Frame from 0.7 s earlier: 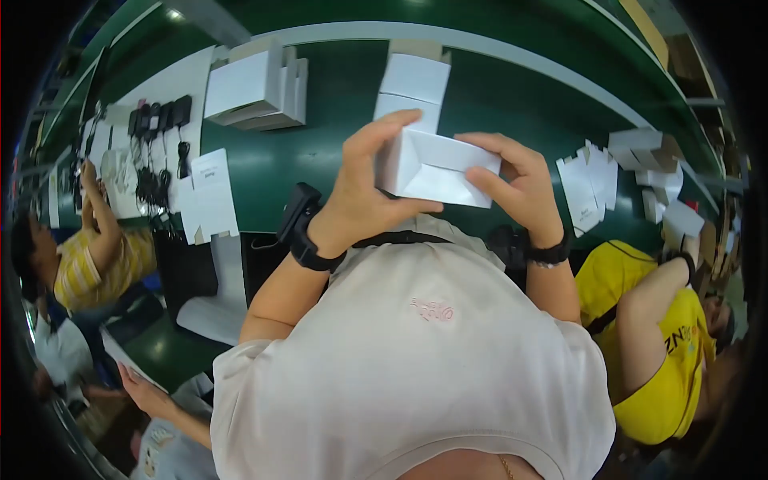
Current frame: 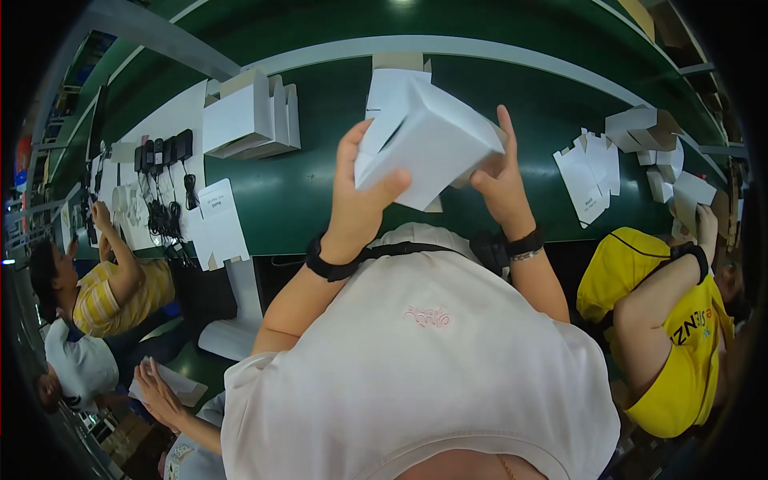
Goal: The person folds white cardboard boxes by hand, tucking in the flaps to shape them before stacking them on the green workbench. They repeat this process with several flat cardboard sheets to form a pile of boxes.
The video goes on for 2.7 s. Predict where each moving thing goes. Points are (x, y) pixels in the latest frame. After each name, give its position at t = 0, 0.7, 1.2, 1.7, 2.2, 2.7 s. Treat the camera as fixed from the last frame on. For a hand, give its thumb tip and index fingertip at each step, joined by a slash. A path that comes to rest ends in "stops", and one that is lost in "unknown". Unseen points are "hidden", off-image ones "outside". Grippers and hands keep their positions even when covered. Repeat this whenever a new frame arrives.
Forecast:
white cardboard box: (426, 144) (414, 160) (428, 167) (406, 143) (429, 139) (440, 138)
left hand: (409, 174)/(377, 124) (344, 139)/(403, 124) (396, 168)/(399, 125) (337, 139)/(379, 118) (401, 149)/(386, 102) (419, 162)/(402, 110)
right hand: (468, 176)/(498, 109) (484, 147)/(507, 85) (422, 171)/(412, 154) (445, 174)/(430, 143) (458, 150)/(454, 134) (474, 138)/(465, 121)

